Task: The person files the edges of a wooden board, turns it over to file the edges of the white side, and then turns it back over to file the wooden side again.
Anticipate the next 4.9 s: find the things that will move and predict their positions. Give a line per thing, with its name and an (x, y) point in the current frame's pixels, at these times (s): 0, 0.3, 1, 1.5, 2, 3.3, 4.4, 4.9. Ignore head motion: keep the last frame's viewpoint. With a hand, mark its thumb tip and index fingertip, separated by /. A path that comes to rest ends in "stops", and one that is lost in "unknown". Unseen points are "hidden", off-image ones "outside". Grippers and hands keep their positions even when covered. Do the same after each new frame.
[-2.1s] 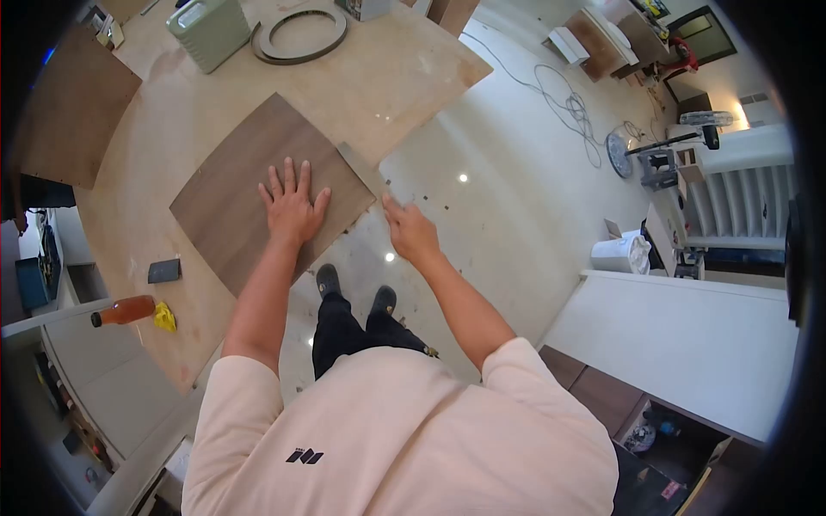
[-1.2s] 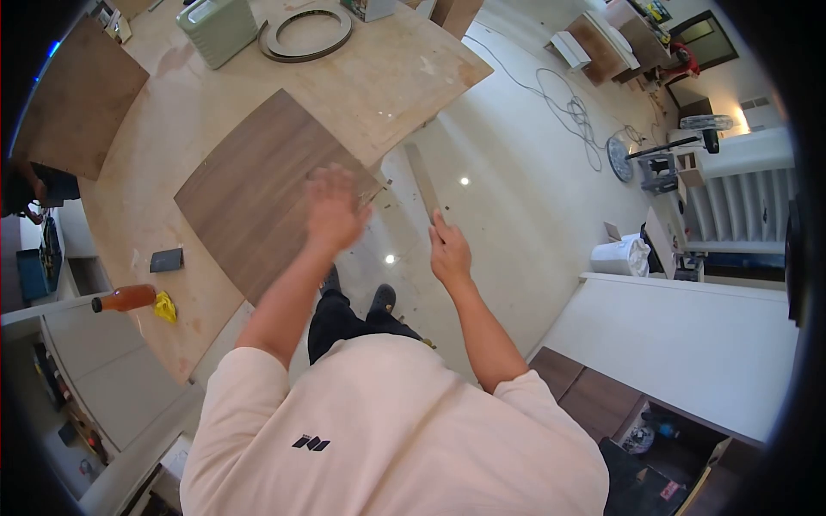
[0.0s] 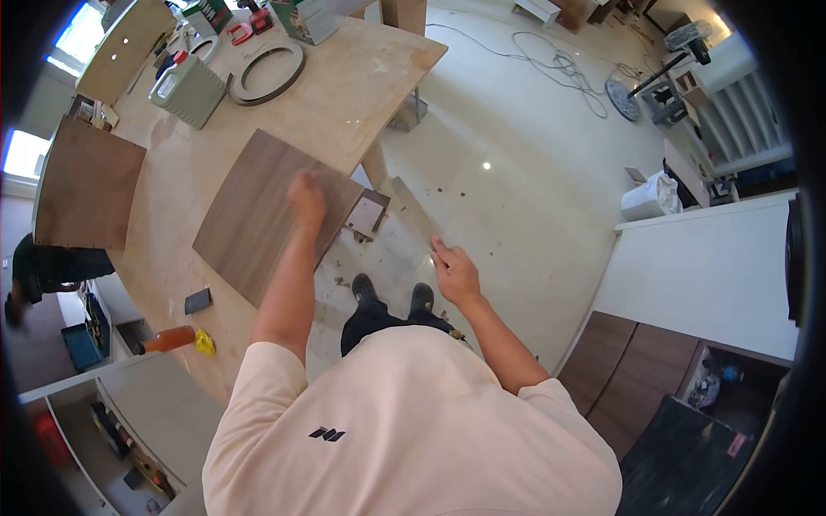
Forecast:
wooden board with one white side: (271, 217) (270, 223) (270, 225) (257, 231) (270, 226) (265, 220) (282, 199) (263, 230)
flat metal file with black and yellow handle: (431, 235) (385, 234) (396, 196) (467, 227) (405, 223) (391, 212) (456, 158) (358, 174)
left hand: (323, 181)/(313, 173) (332, 248)/(310, 222) (338, 253)/(317, 222) (370, 216)/(357, 187) (310, 321)/(288, 298) (330, 295)/(309, 266) (360, 184)/(337, 178) (405, 209)/(362, 192)
right hand: (432, 257)/(431, 238) (395, 257)/(387, 239) (401, 219)/(398, 200) (468, 247)/(469, 231) (413, 238)/(407, 222) (392, 221)/(391, 211) (460, 167)/(454, 152) (362, 172)/(353, 170)

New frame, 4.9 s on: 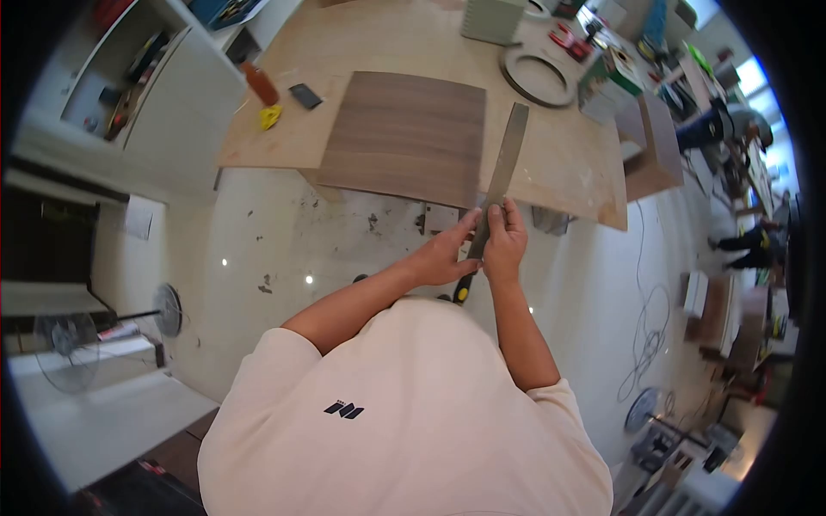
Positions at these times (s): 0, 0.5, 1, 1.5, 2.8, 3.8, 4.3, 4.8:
wooden board with one white side: (407, 135) (377, 134) (374, 130) (395, 128) (388, 133) (389, 138) (394, 142) (394, 144)
flat metal file with black and yellow handle: (492, 203) (289, 220) (268, 249) (306, 254) (307, 208) (321, 220) (328, 202) (337, 190)
left hand: (476, 257)/(477, 213) (292, 233)/(287, 222) (272, 256)/(267, 254) (314, 257)/(305, 254) (313, 220)/(306, 204) (331, 229)/(316, 216) (339, 211)/(324, 198) (346, 198)/(332, 183)
right hand: (494, 206)/(493, 196) (354, 196)/(354, 174) (311, 186)/(330, 178) (329, 167)/(339, 158) (375, 142)/(378, 121) stops

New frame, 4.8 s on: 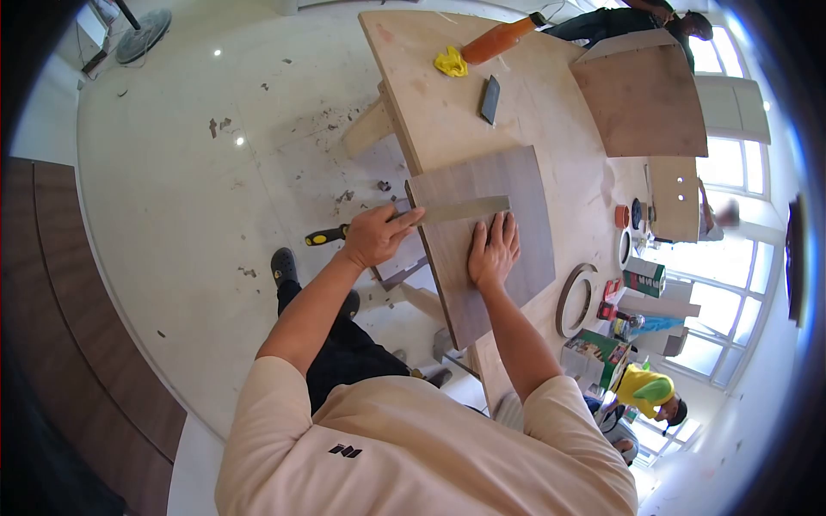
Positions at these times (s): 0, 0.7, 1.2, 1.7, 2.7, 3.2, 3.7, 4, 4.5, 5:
flat metal file with black and yellow handle: (416, 217) (400, 211) (379, 236) (410, 240) (450, 333) (433, 338) (457, 346) (434, 330) (445, 316) (450, 326)
left hand: (408, 229)/(423, 210) (389, 220)/(405, 201) (376, 251)/(384, 231) (402, 256)/(413, 241) (432, 338)/(453, 330) (423, 348)/(438, 336) (446, 350)/(463, 343) (427, 341)/(442, 332) (437, 325)/(455, 314) (437, 333)/(458, 323)
right hand: (480, 225)/(502, 212) (480, 226)/(502, 213) (485, 228)/(501, 213) (496, 275)/(512, 254) (497, 305)/(508, 263) stops

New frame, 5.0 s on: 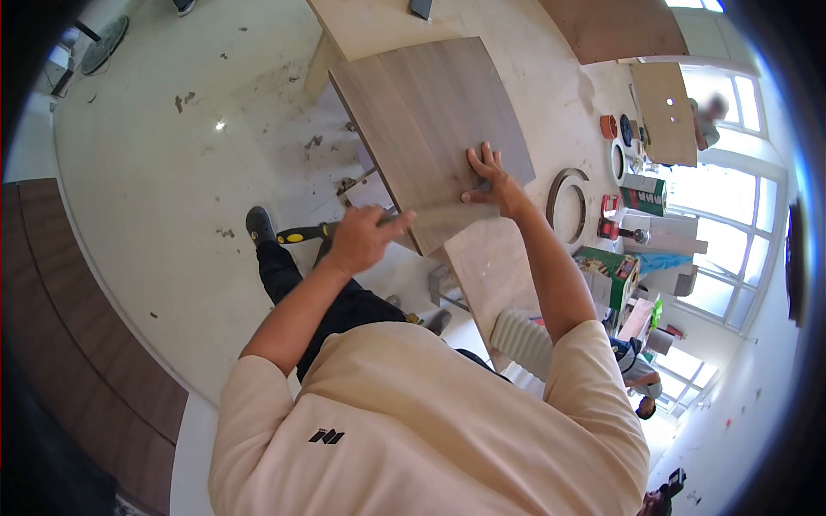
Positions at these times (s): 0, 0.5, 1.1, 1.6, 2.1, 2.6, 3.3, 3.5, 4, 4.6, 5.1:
wooden board with one white side: (434, 137) (434, 135) (435, 136) (434, 131) (431, 111) (434, 115) (449, 131) (449, 136) (447, 132) (441, 121) (443, 116)
flat metal file with black and yellow handle: (403, 221) (386, 193) (369, 173) (325, 119) (229, 119) (200, 154) (209, 153) (216, 170) (219, 215) (202, 184) (206, 133)
left hand: (390, 232)/(411, 214) (372, 209)/(393, 196) (362, 186)/(382, 169) (324, 135)/(336, 115) (232, 142)/(228, 119) (198, 179)/(195, 157) (201, 176)/(199, 151) (209, 192)/(205, 168) (215, 237)/(209, 214) (198, 210)/(194, 188) (195, 161)/(197, 134)
right hand: (466, 200)/(469, 150) (466, 200)/(470, 150) (462, 201)/(470, 151) (449, 195)/(473, 151) (330, 81)/(368, 43) (347, 114)/(375, 71) (430, 266)/(448, 230) (439, 268)/(452, 244) (388, 184)/(410, 181) (360, 139)/(384, 127) (367, 155)/(383, 111)

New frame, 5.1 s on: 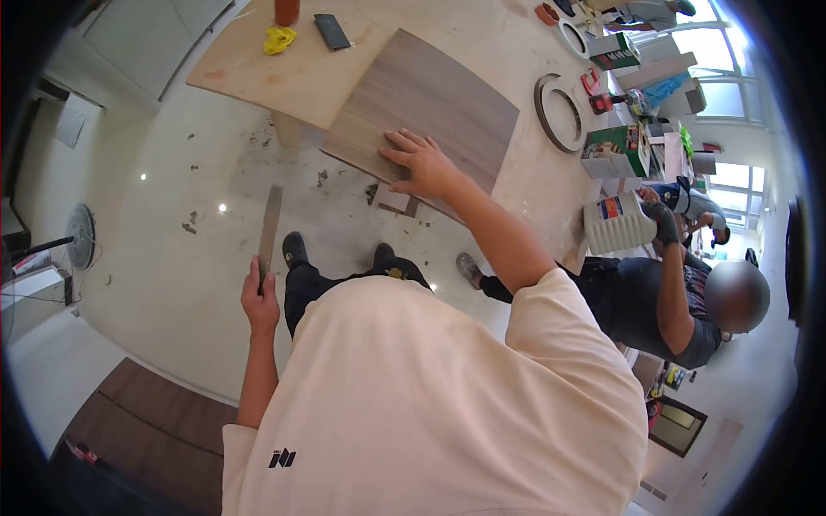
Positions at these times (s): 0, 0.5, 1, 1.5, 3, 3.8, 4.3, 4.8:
wooden board with one white side: (426, 124) (422, 130) (420, 130) (425, 129) (440, 122) (602, 72) (469, 164) (438, 150)
flat metal file with black and yellow handle: (266, 254) (356, 232) (429, 206) (348, 214) (331, 61) (313, 76) stops
left hand: (269, 276)/(256, 257) (362, 244)/(351, 227) (428, 218)/(428, 201) (357, 226)/(341, 212) (328, 73)/(325, 54) (326, 140)/(332, 136) (349, 146)/(366, 128) (313, 100)/(323, 70)
right hand: (394, 191)/(382, 151) (450, 175)/(450, 147) (466, 171)/(463, 142) (404, 200)/(397, 169) (359, 156)/(356, 124) (609, 135)/(637, 134) (497, 251)/(503, 243) (459, 223)/(462, 218)

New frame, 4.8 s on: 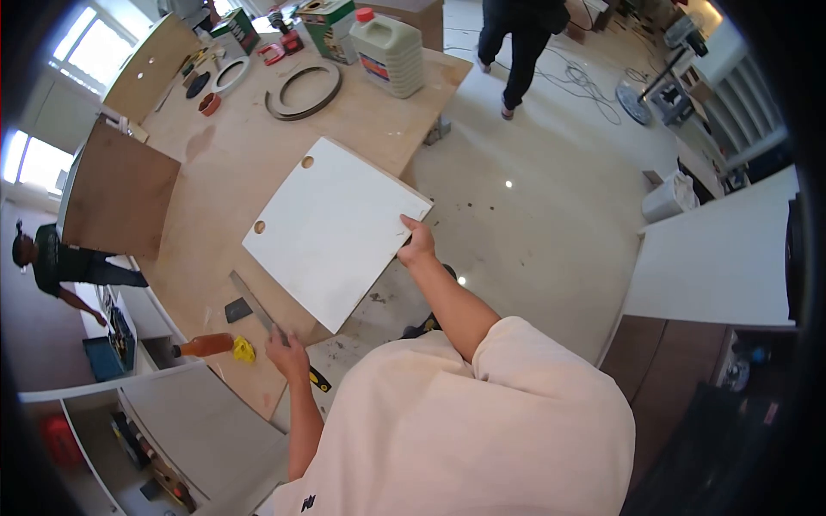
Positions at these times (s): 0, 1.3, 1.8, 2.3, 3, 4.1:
wooden board with one white side: (336, 230) (325, 231) (332, 222) (332, 216) (339, 212) hidden
flat metal file with black and yellow handle: (275, 332) (491, 214) (478, 224) (444, 243) (426, 222) (436, 240)
left hand: (292, 333)/(268, 324) (385, 282)/(372, 248) (364, 272)/(351, 241) (370, 189)/(346, 171) (371, 189)/(347, 170) unknown
right hand: (401, 214)/(399, 207) (485, 204)/(481, 191) (474, 241)/(474, 220) (446, 256)/(441, 240) (428, 239)/(425, 222) (437, 252)/(432, 237)

